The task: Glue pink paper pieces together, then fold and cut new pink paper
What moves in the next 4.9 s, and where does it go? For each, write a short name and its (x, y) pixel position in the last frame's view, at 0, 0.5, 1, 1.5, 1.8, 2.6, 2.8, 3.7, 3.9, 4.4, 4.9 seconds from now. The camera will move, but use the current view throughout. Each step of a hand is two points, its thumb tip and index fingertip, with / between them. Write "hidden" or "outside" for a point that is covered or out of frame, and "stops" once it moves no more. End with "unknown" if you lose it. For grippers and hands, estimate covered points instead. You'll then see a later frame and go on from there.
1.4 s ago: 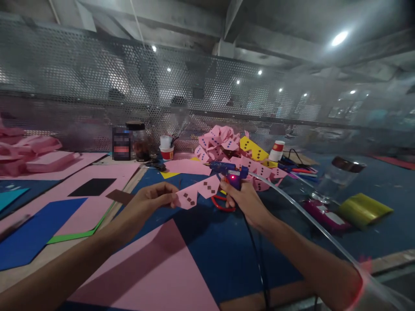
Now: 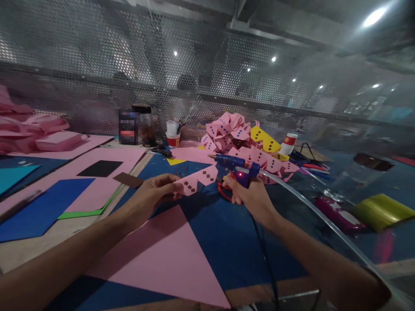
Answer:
blue hot glue gun: (237, 168) (215, 190) (214, 193) (214, 193) (214, 193) (215, 191) (215, 190) (215, 190) (215, 190) (222, 186) (239, 167)
left hand: (187, 184)/(181, 187) (185, 181)/(178, 185) (185, 181)/(179, 183) (185, 182)/(181, 183) (186, 182)/(181, 185) (184, 180)/(178, 183) (183, 181)/(179, 183) (184, 180)/(177, 183) (183, 180)/(177, 182) (185, 182)/(180, 183) (186, 181)/(185, 179)
right hand: (225, 176)/(226, 182) (210, 202)/(213, 202) (210, 205)/(208, 196) (210, 204)/(209, 197) (210, 204)/(208, 195) (211, 202)/(211, 196) (212, 202)/(211, 195) (212, 201)/(212, 197) (212, 200)/(213, 197) (214, 194)/(216, 189) (228, 176)/(229, 181)

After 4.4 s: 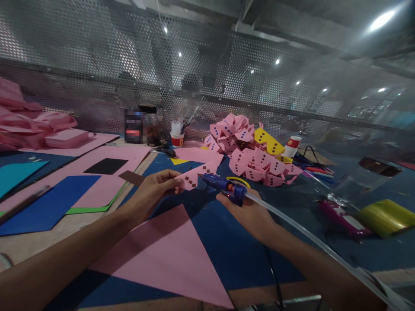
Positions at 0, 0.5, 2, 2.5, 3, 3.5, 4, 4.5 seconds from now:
pink paper glasses with brown diamonds: (198, 174) (201, 180) (204, 191) (204, 190) (204, 188) (204, 187) (212, 195) (215, 208)
blue hot glue gun: (226, 187) (247, 169) (298, 200) (300, 205) (299, 207) (291, 212) (305, 218) (305, 218)
left hand: (189, 181)/(184, 182) (190, 180)/(189, 178) (188, 191)/(188, 189) unknown
right hand: (218, 194)/(219, 189) (232, 177)/(233, 182) (303, 214)/(297, 201) (303, 219)/(299, 209) (303, 218)/(301, 210) (294, 215)/(293, 206) (283, 199)/(278, 194) (227, 181)/(223, 186)

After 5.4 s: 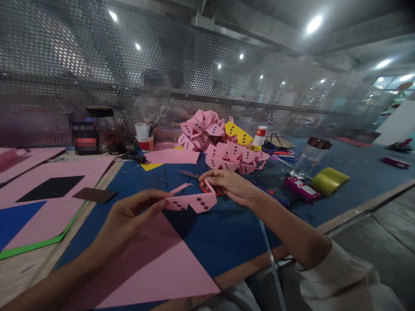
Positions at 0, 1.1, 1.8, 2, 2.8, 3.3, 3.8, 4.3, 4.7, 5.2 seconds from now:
pink paper glasses with brown diamonds: (189, 202) (184, 197) (184, 195) (183, 196) (186, 207) (186, 208) (186, 214) (191, 207) stops
left hand: (170, 203)/(172, 200) (163, 192)/(165, 196) (161, 190)/(164, 192) (161, 189)/(164, 191) (171, 198)/(173, 194) (168, 194)/(172, 185) (172, 202)/(172, 202) (165, 203)/(164, 200) (156, 205)/(156, 201) (158, 204)/(155, 202)
right hand: (204, 180)/(200, 181) (203, 179)/(208, 184) (206, 177)/(205, 180) (206, 178)/(204, 181) (190, 200)/(187, 199) (191, 200)/(191, 203) (191, 204)/(189, 207) (196, 196)/(197, 199) (198, 193)/(198, 197) (199, 193)/(199, 196)

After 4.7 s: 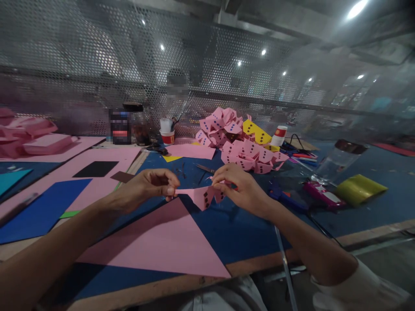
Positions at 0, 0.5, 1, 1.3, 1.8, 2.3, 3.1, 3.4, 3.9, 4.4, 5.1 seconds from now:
left hand: (178, 190)/(177, 187) (179, 190)/(176, 188) (181, 192)/(181, 191) (181, 194)/(177, 196) (183, 190)/(183, 189) (181, 187)/(180, 191) (187, 190)/(190, 186) (190, 196)/(190, 194) stops
right hand: (215, 185)/(215, 188) (215, 185)/(215, 188) (216, 185)/(216, 187) (215, 185)/(215, 188) (215, 185)/(215, 188) (215, 185)/(216, 188) (210, 191)/(211, 193) (208, 193)/(209, 195) (208, 191)/(208, 194) (218, 175)/(217, 181) (223, 182)/(225, 188)

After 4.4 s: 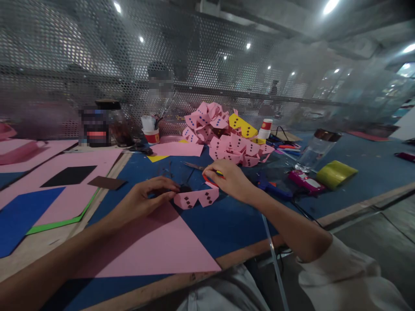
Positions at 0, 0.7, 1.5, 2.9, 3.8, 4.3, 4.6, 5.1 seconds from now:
pink paper glasses with brown diamonds: (197, 197) (197, 198) (198, 195) (200, 193) (196, 192) (195, 188) (193, 182) (191, 184)
left hand: (177, 194)/(179, 192) (175, 194)/(179, 193) (175, 192)/(176, 197) (176, 193)/(176, 198) (175, 188)/(172, 193) (173, 186)/(172, 192) (171, 183)/(169, 189) (170, 181)/(169, 187)
right hand: (205, 172)/(205, 178) (211, 178)/(213, 184) (204, 176)/(204, 177) (207, 170)/(206, 165) (205, 166)/(203, 165) (207, 162)/(205, 164) (212, 157)/(206, 164) (203, 174)/(203, 177)

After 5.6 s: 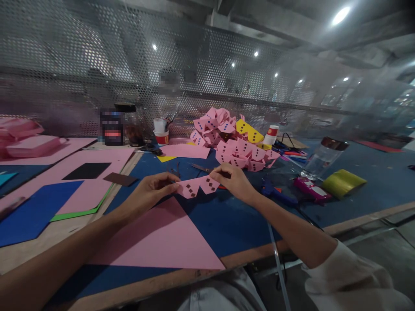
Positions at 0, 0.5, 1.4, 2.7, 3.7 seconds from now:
pink paper glasses with brown diamonds: (198, 185) (197, 187) (211, 157) hidden hidden
left hand: (182, 185)/(181, 186) (184, 187)/(181, 190) (170, 169)/(170, 167) (173, 172)/(175, 173) (168, 185)/(168, 184)
right hand: (210, 174)/(211, 178) (209, 176)/(209, 180) (226, 153)/(225, 158) (246, 114)/(250, 113) (235, 140)/(233, 144)

